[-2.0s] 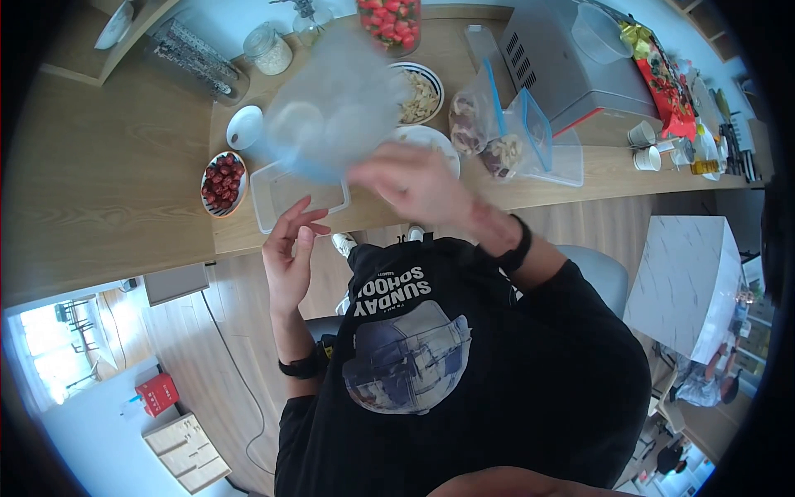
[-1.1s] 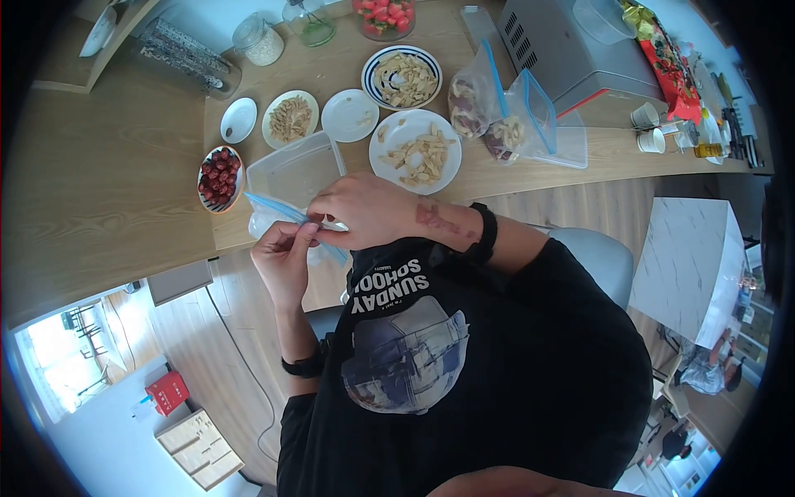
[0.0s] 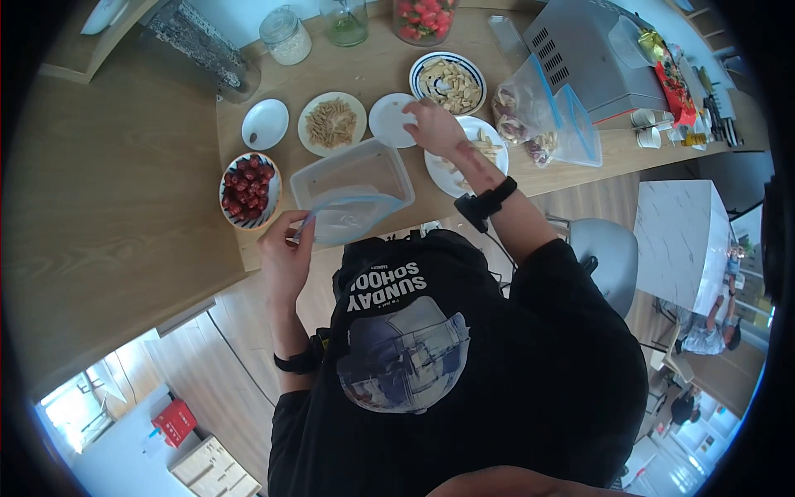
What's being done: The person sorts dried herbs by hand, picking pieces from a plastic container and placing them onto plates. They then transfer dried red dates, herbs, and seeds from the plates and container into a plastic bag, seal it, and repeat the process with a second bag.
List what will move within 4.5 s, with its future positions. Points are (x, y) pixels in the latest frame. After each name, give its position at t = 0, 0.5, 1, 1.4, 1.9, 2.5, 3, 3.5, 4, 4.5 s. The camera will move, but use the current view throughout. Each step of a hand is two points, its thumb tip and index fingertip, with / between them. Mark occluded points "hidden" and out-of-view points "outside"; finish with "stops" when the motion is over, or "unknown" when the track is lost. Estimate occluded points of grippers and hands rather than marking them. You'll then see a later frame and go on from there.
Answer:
clear zip bag with blue seal: (353, 211) (343, 215) (355, 212) (367, 204) (372, 207) (368, 212) (368, 204) (368, 201) (372, 203) (354, 202)
round white lotus seeds: hidden hidden hidden (419, 108) (375, 129) (351, 157) (353, 149) (346, 145) (354, 152) hidden
left hand: (310, 222)/(307, 217) (314, 224)/(310, 218) (321, 228)/(317, 222) (330, 216)/(327, 212) (337, 219)/(333, 217) (336, 219)/(332, 215) (332, 209)/(327, 206) (330, 203)/(326, 200) stops
right hand: (405, 124)/(404, 113) (407, 128)/(411, 121) (396, 131)/(396, 123) (417, 92)/(407, 96) (384, 116)/(341, 126) (360, 147)/(318, 160) (362, 123)/(316, 154) (358, 139)/(315, 142) (352, 144)/(334, 169) (361, 183)/(355, 184)

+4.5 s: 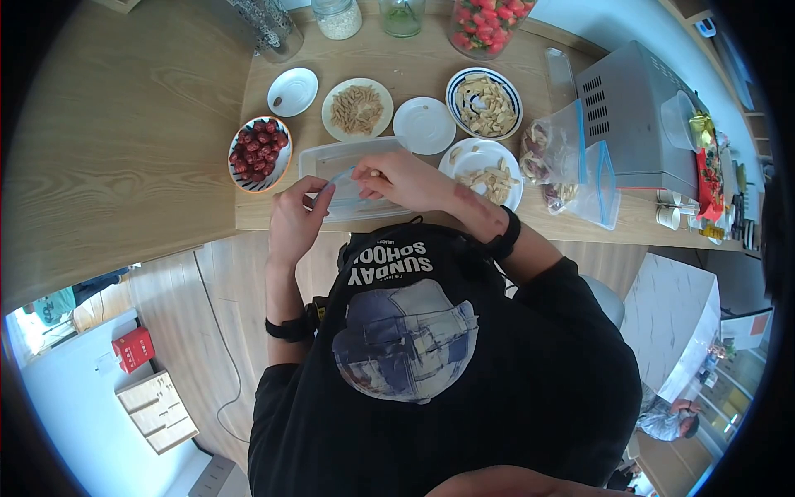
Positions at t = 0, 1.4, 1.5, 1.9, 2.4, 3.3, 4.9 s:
round white lotus seeds: hidden (392, 130) (389, 131) (383, 137) (380, 137) (377, 140) (380, 144)
right hand: (363, 183)/(358, 181) (404, 133)/(374, 121) (402, 135)/(375, 124) (393, 140)/(379, 135) (388, 136)/(367, 132) (388, 142)/(368, 133) (384, 143)/(367, 136)

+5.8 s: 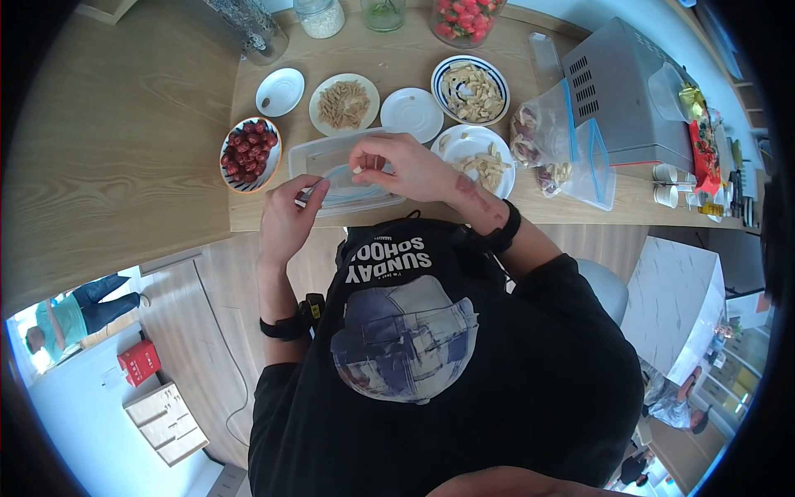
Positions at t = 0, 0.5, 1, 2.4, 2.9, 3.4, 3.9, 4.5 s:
clear zip bag with blue seal: (348, 189) (356, 180) (355, 188) (347, 176) (355, 172) (351, 174) stops
left hand: (325, 186)/(322, 185) (320, 185)/(319, 181) (309, 194)/(319, 191) (314, 191)/(311, 163) (322, 183)/(320, 158) (317, 187)/(315, 163) stops
right hand: (361, 179)/(357, 168) (400, 156)/(392, 143) (473, 193)/(476, 160) (467, 182)/(463, 151) (462, 180)/(454, 153) (457, 173)/(453, 154) (455, 169)/(455, 160) (471, 168)/(472, 161)

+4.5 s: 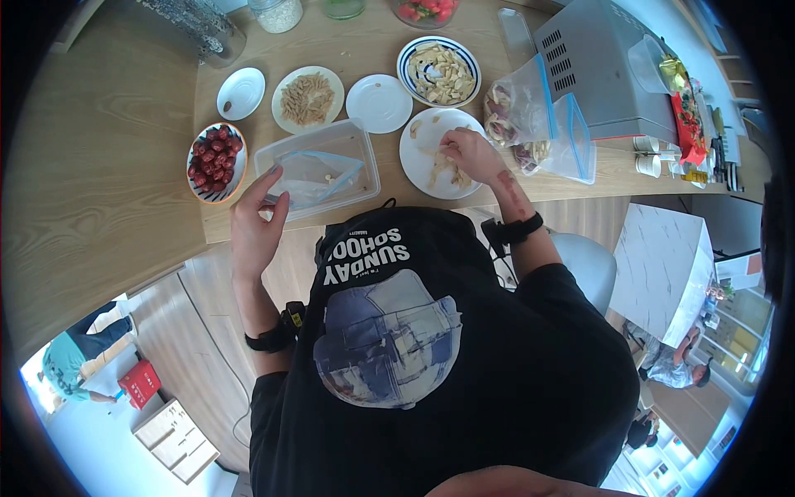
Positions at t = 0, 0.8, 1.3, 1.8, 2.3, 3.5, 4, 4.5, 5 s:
bunch of pale dried herb strips: (445, 152) (435, 146) (429, 146) (426, 151) (438, 142) (320, 183) stops
right hand: (446, 152)/(446, 145) (430, 157)/(432, 140) (435, 152)/(427, 139) (430, 158)/(423, 149) (436, 147)/(429, 138) (428, 91)/(441, 70) (431, 89)/(433, 74) (432, 82)/(430, 73) (439, 78)/(439, 71)

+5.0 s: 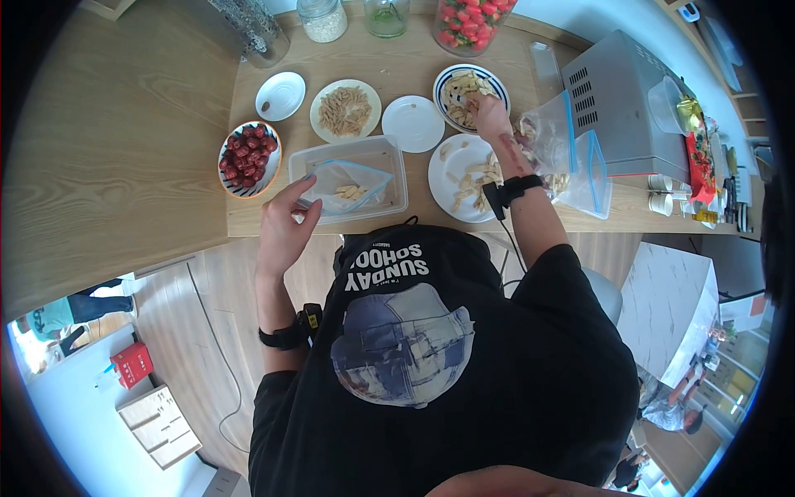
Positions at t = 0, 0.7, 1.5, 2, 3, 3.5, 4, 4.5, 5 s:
pinch of yellowish dried root slices: hidden (468, 108) (473, 94) (347, 148) (354, 193) stops
right hand: (471, 105)/(472, 99) (465, 112)/(466, 102) (468, 97)/(473, 92) (363, 151)/(358, 141) (456, 111)/(461, 93) (456, 113)/(458, 98) stops

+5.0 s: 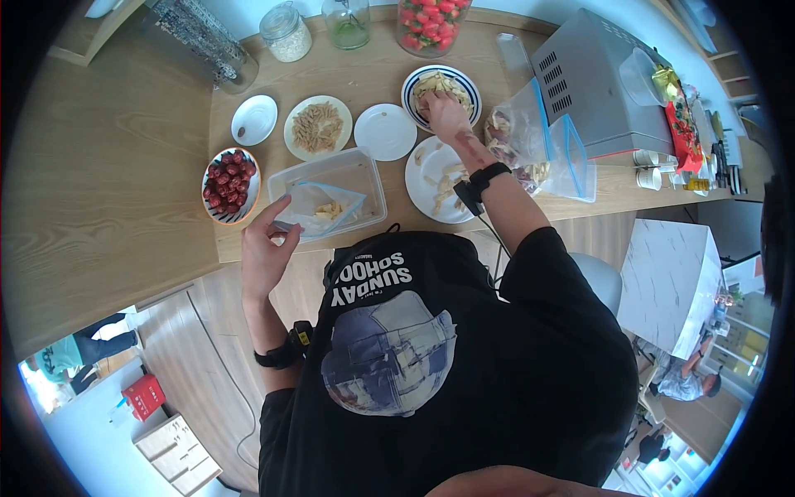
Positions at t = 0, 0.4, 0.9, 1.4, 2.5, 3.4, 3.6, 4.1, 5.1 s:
clear zip bag with blue seal: (323, 207) (322, 209) (324, 206) (321, 207) (320, 211) (313, 214) (297, 211) stops
bunch of pale dried herb strips: (328, 210) (327, 211) (329, 210) (326, 210) (323, 214) hidden hidden (309, 220) (300, 218)
pinch of yellowish dried root slices: (333, 207) (332, 209) (333, 208) (330, 208) (326, 212) hidden hidden (313, 217) (303, 214)
pinch of yellowish dried root slices: hidden hidden hidden (434, 101) (441, 101) (313, 216) (311, 217) (307, 220) (297, 218)
left hand: (296, 228)/(289, 199) (296, 231)/(287, 200) (296, 227)/(290, 196) (295, 229)/(287, 199) (294, 232)/(285, 201) (298, 229)/(288, 196) (296, 233)/(284, 198) (283, 240)/(270, 206) (276, 234)/(269, 205)
right hand: (425, 112)/(427, 104) (427, 111)/(431, 104) (436, 119)/(435, 104) (433, 112)/(433, 104) (442, 108)/(443, 105) (323, 211)/(309, 208) (319, 223)/(311, 219) (312, 148)/(307, 115) (317, 134)/(307, 123)

